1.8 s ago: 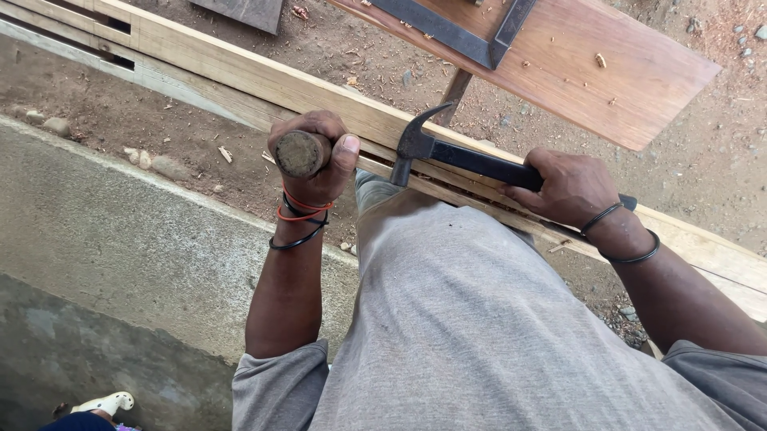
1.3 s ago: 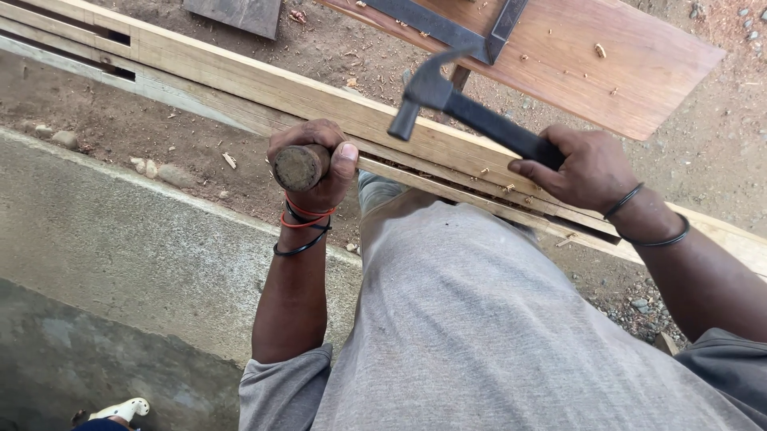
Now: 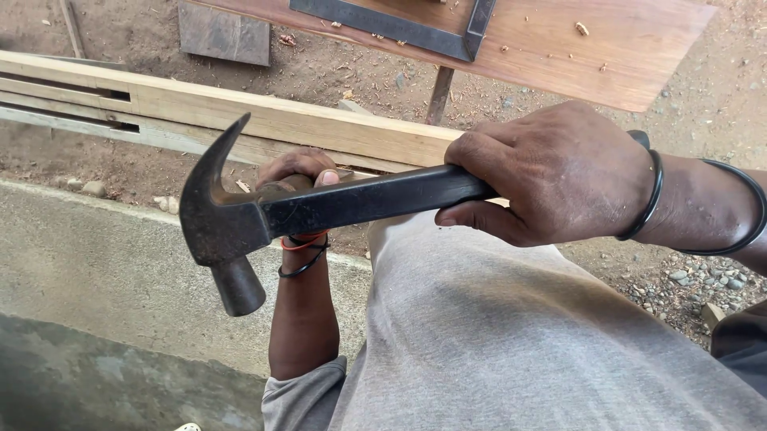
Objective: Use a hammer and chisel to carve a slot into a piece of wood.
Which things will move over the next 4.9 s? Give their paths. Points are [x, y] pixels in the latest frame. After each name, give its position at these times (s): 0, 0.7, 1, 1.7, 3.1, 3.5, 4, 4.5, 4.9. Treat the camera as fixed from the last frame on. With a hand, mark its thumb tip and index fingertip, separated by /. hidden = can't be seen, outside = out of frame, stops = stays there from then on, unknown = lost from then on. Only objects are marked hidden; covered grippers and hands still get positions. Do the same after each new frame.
black claw hammer: [366, 200] [376, 203] [386, 166] [444, 121] [436, 130] [434, 133] stops
wooden-handled chisel: [291, 186] [303, 191] [282, 215] [302, 201] [305, 211] [304, 212] [299, 205] [293, 200] [268, 194]
left hand: [337, 175]/[326, 176] [328, 181]/[317, 192] [315, 197]/[306, 176] [344, 175]/[334, 184] [348, 190]/[332, 190] [346, 192]/[334, 190] [340, 186]/[320, 173] [337, 183]/[325, 177] [308, 179]/[293, 170]
right hand: [448, 228]/[464, 169] [459, 229]/[472, 174] [474, 209]/[492, 162] [506, 179]/[520, 139] [502, 189]/[519, 143] [500, 192]/[516, 145] stops

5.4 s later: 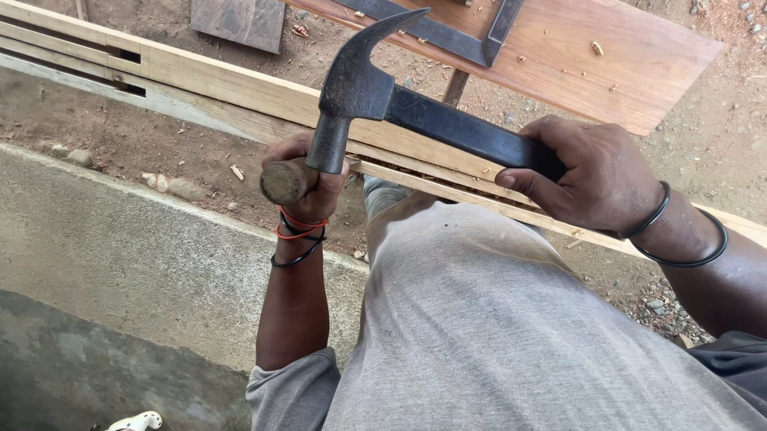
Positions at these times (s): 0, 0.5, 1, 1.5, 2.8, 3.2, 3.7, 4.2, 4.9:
black claw hammer: [443, 121] [441, 117] [388, 174] [345, 211] [357, 201] [385, 181] [388, 187] [364, 215] [390, 191]
left hand: [340, 161]/[329, 159] [355, 161]/[338, 158] [348, 172]/[339, 169] [338, 180]/[339, 178] [333, 162]/[334, 163] [339, 167]/[341, 161] [349, 164]/[342, 169] [351, 170]/[347, 174] [347, 175]/[344, 174]
right hand: [503, 188]/[522, 141] [502, 184]/[523, 138] [494, 219]/[515, 155] [475, 244]/[501, 174] [470, 240]/[492, 184] [463, 218]/[489, 175] [455, 223]/[480, 180] [456, 247]/[481, 196] [444, 227]/[473, 190]

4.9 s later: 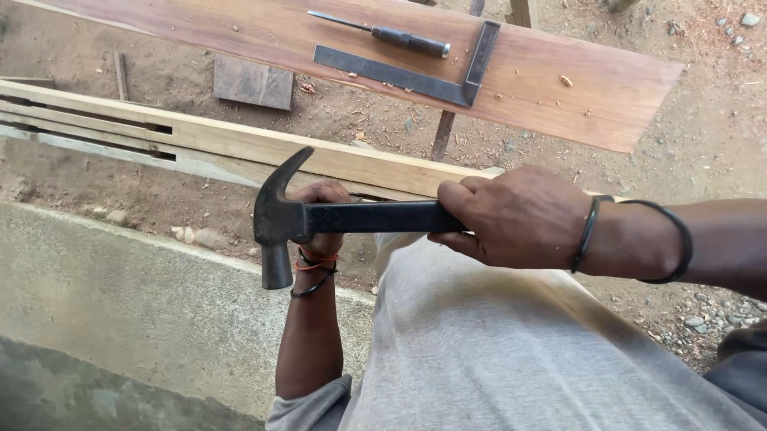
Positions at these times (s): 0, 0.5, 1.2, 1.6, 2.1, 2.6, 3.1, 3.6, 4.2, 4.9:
black claw hammer: [378, 217] [382, 199] [487, 212] [487, 203] [487, 203] [487, 201] [488, 201] [491, 174] [385, 213] [357, 234]
wooden-handled chisel: [309, 218] [307, 220] [310, 217] [304, 209] [303, 207] [298, 211] [291, 208] [302, 212] stops
left hand: [344, 207]/[343, 206] [348, 201]/[340, 188] [355, 211]/[346, 205] [341, 199]/[332, 205] [339, 197]/[331, 205] [332, 199]/[325, 207] [324, 196]/[319, 204] [336, 200]/[328, 209] [335, 204]/[335, 196] [347, 202]/[337, 210]
right hand: [429, 244]/[453, 209] [448, 234]/[468, 204] [526, 236]/[541, 220] [525, 226]/[544, 208] [524, 224]/[542, 204] [526, 223]/[544, 204] [525, 224]/[545, 206] [526, 209]/[550, 195] [477, 247]/[474, 190] [470, 270]/[429, 193]

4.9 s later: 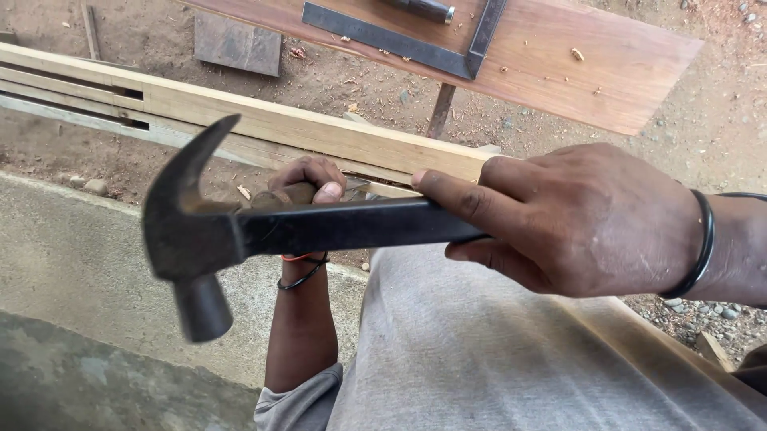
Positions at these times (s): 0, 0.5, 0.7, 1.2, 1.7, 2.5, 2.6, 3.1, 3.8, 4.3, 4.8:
black claw hammer: [348, 225] [334, 233] [372, 212] [350, 196] [359, 192] [372, 202] [371, 205] [358, 214] [383, 215] [397, 218] [394, 178]
wooden-handled chisel: [295, 195] [294, 195] [301, 190] hidden hidden hidden hidden [299, 185] [315, 192] [326, 196] [290, 200]
left hand: [338, 185]/[328, 193] [339, 186]/[329, 194] [344, 183]/[336, 191] [312, 178]/[323, 180] [322, 178]/[321, 181] [338, 181]/[329, 187] [339, 180]/[330, 186] [343, 176]/[332, 186] [355, 187]/[344, 195] [366, 188]/[355, 194] [330, 185]/[320, 170]
right hand: [469, 267]/[428, 181] [464, 273]/[423, 187] [456, 258]/[419, 183] [476, 255]/[437, 158] [475, 249]/[437, 151] [466, 253]/[434, 168] [468, 255]/[435, 172] [470, 260]/[434, 176] [474, 256]/[443, 184] [482, 256]/[452, 186] [492, 237]/[460, 152]

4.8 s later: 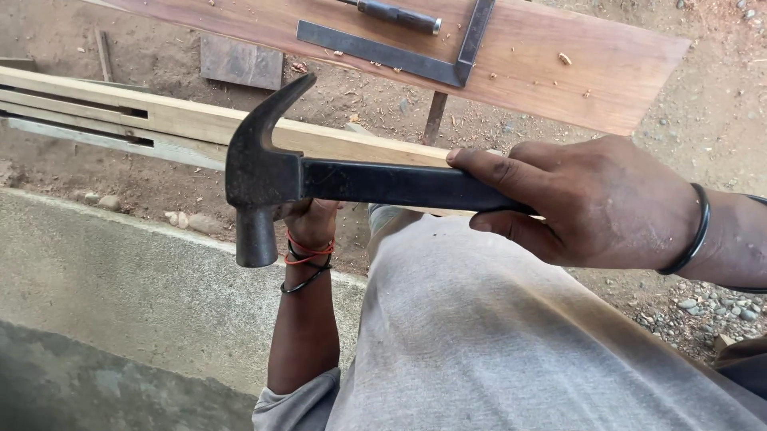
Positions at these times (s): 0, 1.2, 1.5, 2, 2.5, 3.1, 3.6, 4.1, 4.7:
black claw hammer: [386, 183] [386, 205] [368, 214] [366, 223] [373, 240] [391, 187] [389, 195] [389, 213] [388, 207]
wooden-handled chisel: [291, 208] [301, 194] [305, 190] [314, 198] [326, 207] [286, 218] [294, 219] [311, 194] [301, 199]
left hand: [329, 192]/[320, 177] [329, 195]/[331, 197] [343, 188]/[335, 196] [352, 191]/[344, 197] [368, 196]/[359, 207] [332, 195]/[319, 174] [342, 197]/[324, 170] [348, 192]/[341, 200] [358, 189]/[348, 201]
right hand: [483, 238]/[448, 156] [474, 251]/[441, 174] [477, 260]/[443, 180] [471, 266]/[437, 189] [482, 270]/[452, 200] [485, 242]/[459, 164] [482, 242]/[449, 166] [474, 254]/[440, 184] [473, 253]/[443, 188]

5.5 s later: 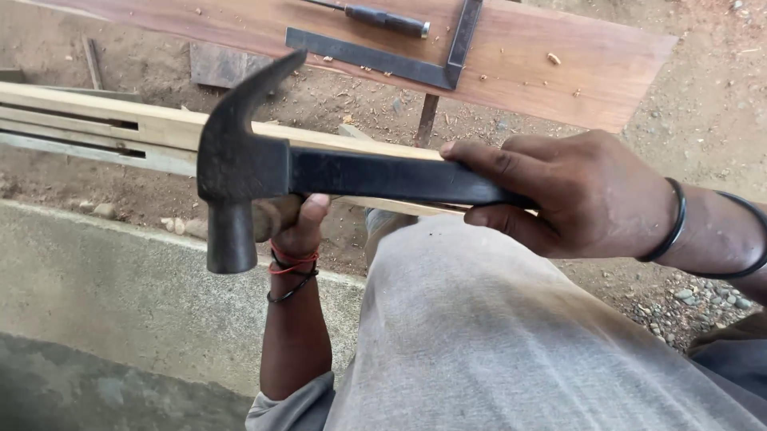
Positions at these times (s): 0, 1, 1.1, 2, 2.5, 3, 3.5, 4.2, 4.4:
black claw hammer: [378, 176] [373, 216] [358, 223] [384, 228] [489, 177] [493, 207] [496, 182] stops
wooden-handled chisel: [283, 212] hidden hidden [320, 212] [222, 241] [259, 243] [318, 196] stops
left hand: [314, 201]/[310, 191] [317, 200]/[323, 206] [325, 199]/[327, 206] [355, 205]/[344, 212] [243, 233]/[245, 235] [288, 231]/[285, 237] [361, 190]/[347, 199] stops
right hand: [477, 234]/[453, 157] [456, 252]/[422, 185] [458, 256]/[420, 188] [463, 252]/[429, 193] [523, 219]/[522, 180] [530, 234]/[547, 210] [533, 215]/[555, 189] stops

